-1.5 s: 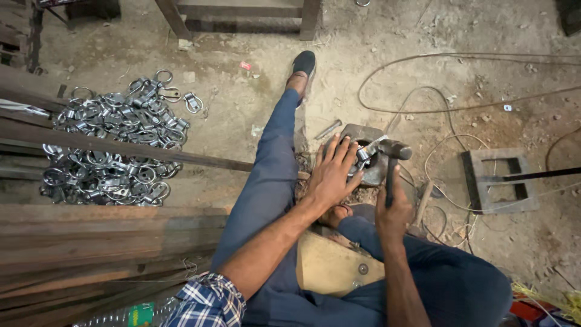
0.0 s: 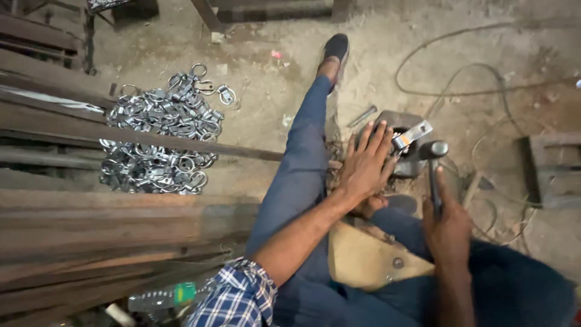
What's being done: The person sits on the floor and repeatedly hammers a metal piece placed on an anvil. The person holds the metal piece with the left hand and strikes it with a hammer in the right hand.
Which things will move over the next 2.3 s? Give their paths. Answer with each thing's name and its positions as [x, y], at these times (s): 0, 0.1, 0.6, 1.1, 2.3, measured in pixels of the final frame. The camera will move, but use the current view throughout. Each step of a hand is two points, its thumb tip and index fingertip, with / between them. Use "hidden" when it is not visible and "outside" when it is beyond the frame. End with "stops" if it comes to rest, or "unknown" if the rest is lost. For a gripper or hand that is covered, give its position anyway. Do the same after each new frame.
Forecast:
hammer with dark handle: [435, 171] [432, 172] [427, 172] [432, 171] [413, 171]
right hand: [424, 201]/[439, 170] [422, 202]/[441, 167] [413, 200]/[439, 165] [417, 197]/[444, 164] [402, 193]/[421, 161]

